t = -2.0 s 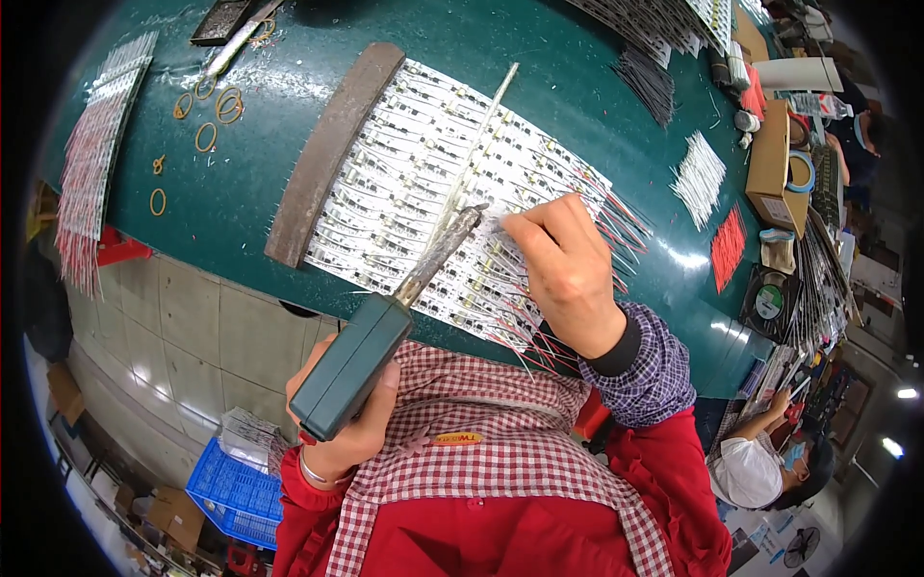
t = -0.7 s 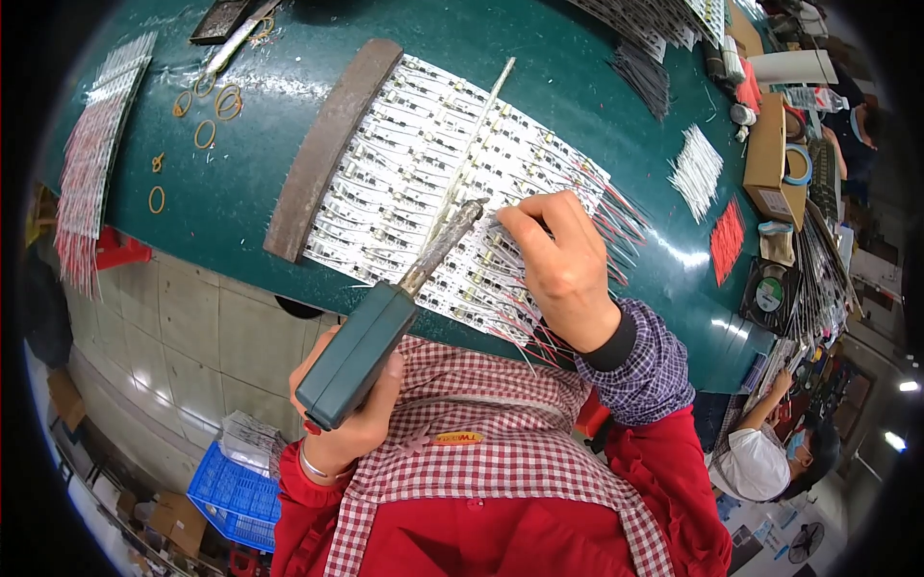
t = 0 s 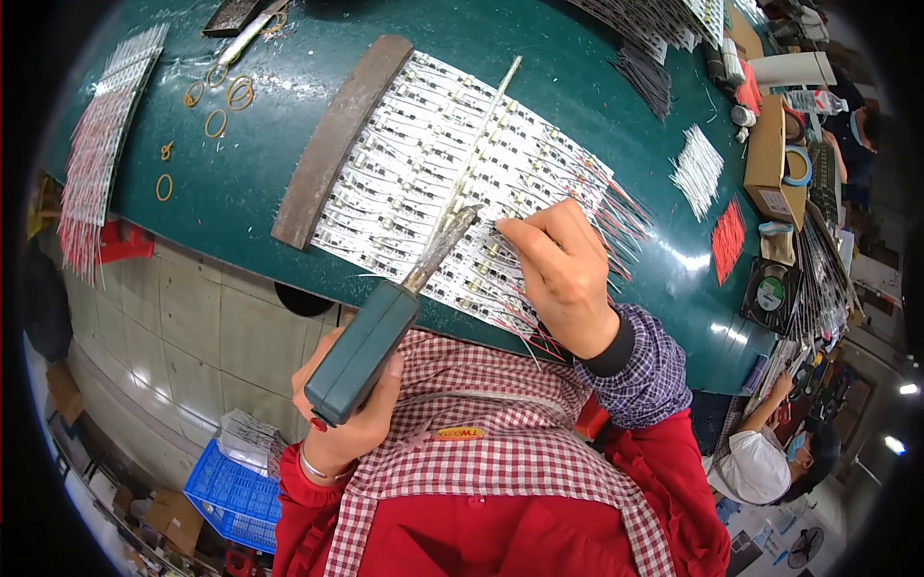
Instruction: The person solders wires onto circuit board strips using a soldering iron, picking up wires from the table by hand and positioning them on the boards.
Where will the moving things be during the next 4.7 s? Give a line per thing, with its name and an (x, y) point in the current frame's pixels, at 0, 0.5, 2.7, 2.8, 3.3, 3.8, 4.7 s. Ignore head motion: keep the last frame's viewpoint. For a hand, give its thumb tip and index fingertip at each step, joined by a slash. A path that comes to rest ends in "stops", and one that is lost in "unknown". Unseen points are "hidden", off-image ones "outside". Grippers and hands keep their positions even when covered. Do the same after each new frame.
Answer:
dark green soldering iron: (378, 326) (388, 328) (376, 336) (376, 337) (365, 337) (375, 344) (369, 348)
small bunch of white wires: (495, 224) (493, 222) (495, 222) (495, 222) (577, 253) (489, 239) (485, 237)
left hand: (392, 364)/(380, 338) (399, 364)/(391, 342) (392, 370)/(382, 349) (391, 370)/(381, 349) (383, 371)/(369, 348) (387, 378)/(375, 352) (383, 382)/(372, 357)
right hand: (525, 246)/(509, 226) (522, 242)/(504, 224) (521, 244)/(505, 224) (520, 243)/(504, 224) (600, 281)/(587, 258) (514, 254)/(502, 241) (516, 259)/(499, 241)

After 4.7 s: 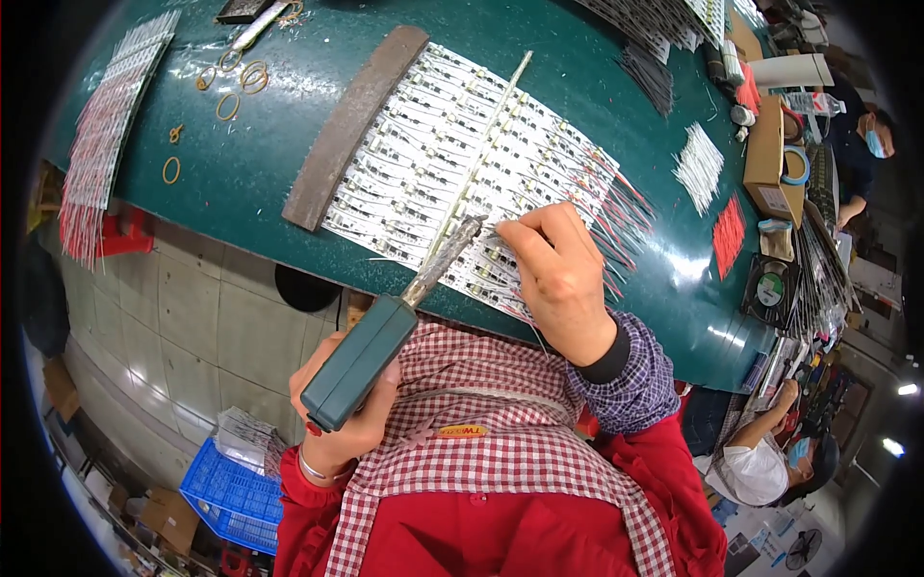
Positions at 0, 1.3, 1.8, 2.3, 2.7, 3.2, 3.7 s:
dark green soldering iron: (375, 338) (370, 353) (365, 353) (372, 360) (378, 361) (369, 366) (367, 373)
small bunch of white wires: (494, 226) (490, 241) (491, 249) (479, 260) (478, 258) (478, 257) (478, 272)
left hand: (389, 372)/(378, 346) (385, 385)/(373, 363) (379, 389)/(366, 365) (382, 391)/(371, 368) (383, 389)/(374, 373) (379, 397)/(370, 376) (376, 403)/(368, 380)
right hand: (524, 249)/(508, 230) (523, 266)/(504, 246) (521, 278)/(505, 254) (505, 275)/(493, 263) (505, 272)/(492, 260) (510, 275)/(494, 261) (500, 283)/(490, 273)

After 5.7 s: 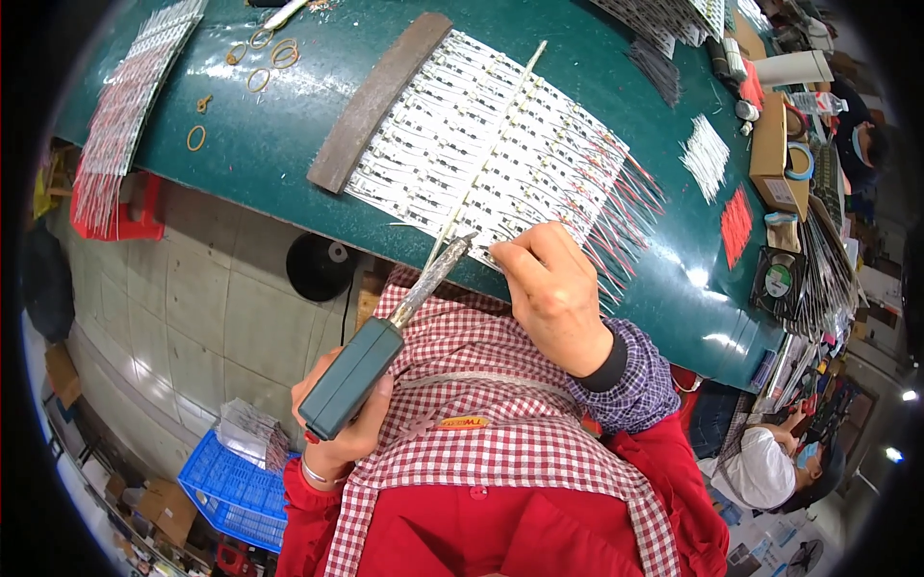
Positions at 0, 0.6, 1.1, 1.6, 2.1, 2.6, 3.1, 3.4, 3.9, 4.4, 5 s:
dark green soldering iron: (365, 356) (342, 339) (339, 335) (324, 302) (317, 259) (337, 232) (325, 204) (302, 166) (293, 167) (307, 194) (366, 200)
left hand: (380, 384)/(370, 361) (366, 367)/(350, 337) (361, 366)/(345, 335) (347, 337)/(329, 303) (352, 294)/(334, 260) (371, 272)/(353, 234) (367, 245)/(349, 212) (331, 241)/(310, 207) (287, 265)/(293, 219) (343, 225)/(332, 189) (388, 246)/(373, 188)

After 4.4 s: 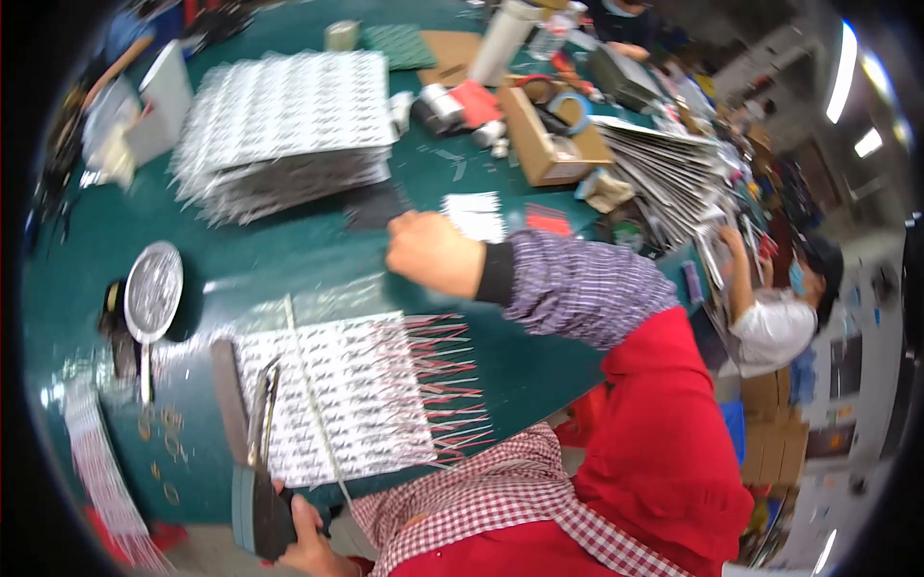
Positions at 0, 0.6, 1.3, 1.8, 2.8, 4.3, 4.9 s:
dark green soldering iron: (256, 493) (285, 481) (301, 432) (309, 427) (307, 443) (295, 465) (311, 463)
small bunch of white wires: hidden hidden (343, 334) (343, 333) (343, 346) (374, 350) (349, 360)
left hand: (288, 496)/(265, 479) (319, 496)/(282, 474) (329, 456)/(312, 450) (329, 450)/(315, 441) (328, 466)/(310, 453) (329, 486)/(303, 472) (333, 484)/(314, 470)
right hand: (412, 263)/(414, 259) (411, 266)/(407, 262) (376, 336)/(347, 330) (379, 338)/(346, 329) (380, 351)/(346, 342) (407, 362)/(374, 350) (374, 363)/(351, 358)

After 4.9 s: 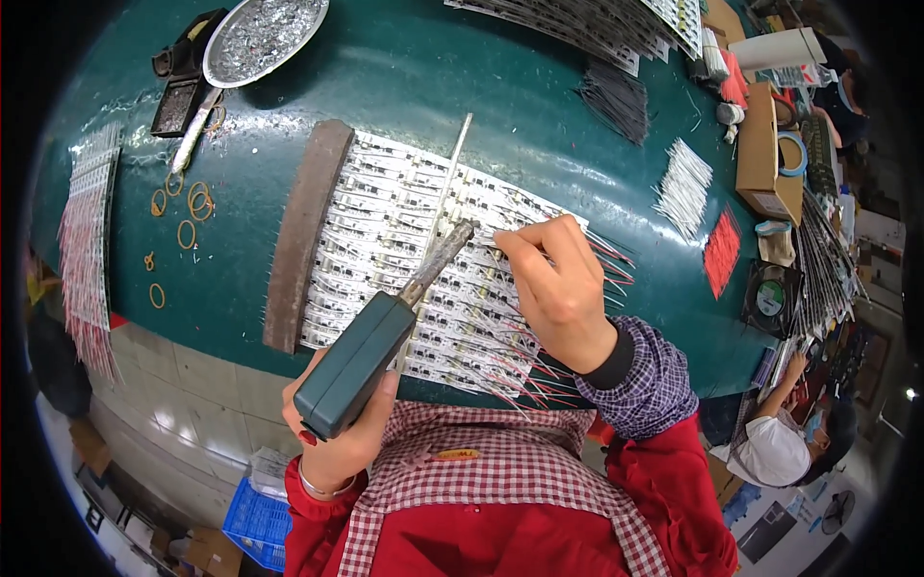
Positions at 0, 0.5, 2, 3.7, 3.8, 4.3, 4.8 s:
left hand: (388, 376)/(373, 348) (390, 373)/(379, 350) (381, 375)/(367, 355) (385, 381)/(369, 355) (385, 382)/(369, 357) (385, 387)/(374, 365) (384, 391)/(373, 368)
right hand: (518, 257)/(503, 238) (514, 257)/(502, 238) (517, 265)/(505, 236) (520, 263)/(509, 237) (523, 267)/(513, 238) (516, 282)/(504, 254) (514, 283)/(500, 254)

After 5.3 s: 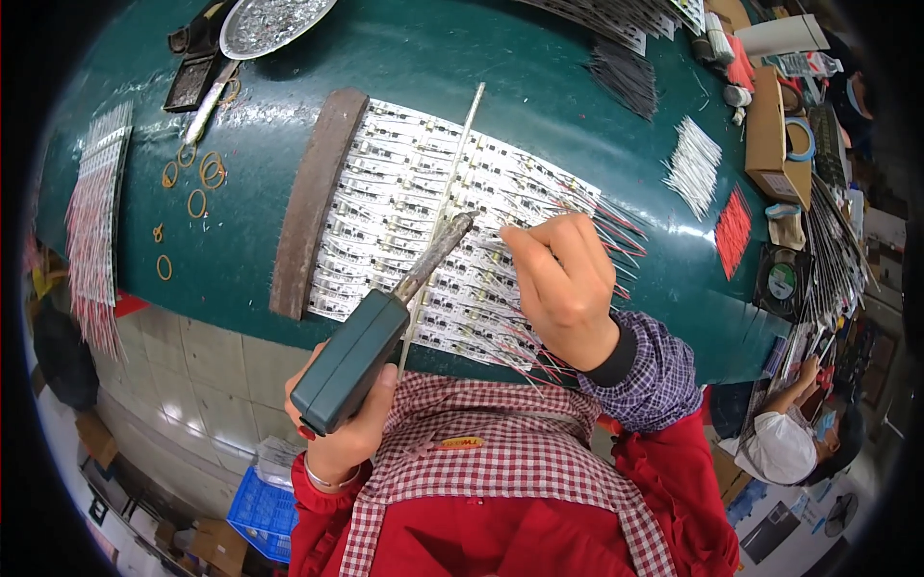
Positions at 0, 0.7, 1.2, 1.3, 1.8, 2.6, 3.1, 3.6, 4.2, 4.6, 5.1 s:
dark green soldering iron: (365, 335) (381, 337) (370, 341) (371, 340) (359, 354) (378, 354) (364, 362) (366, 373) (376, 372) (370, 374) (378, 370)
small bunch of white wires: (500, 231) (494, 234) (490, 233) (492, 234) (489, 253) (485, 255) (486, 253) (480, 271) stops
left hand: (384, 371)/(369, 343) (391, 374)/(380, 352) (384, 377)/(371, 354) (384, 377)/(371, 354) (377, 387)/(365, 362) (387, 391)/(379, 368) (379, 397)/(367, 370) (381, 406)/(369, 383) (387, 405)/(377, 384) stops
right hand: (525, 257)/(514, 232) (521, 262)/(510, 236) (519, 265)/(507, 236) (518, 265)/(509, 236) (520, 283)/(504, 256) (517, 275)/(500, 259) (514, 274)/(502, 260) (507, 284)/(497, 273) stops

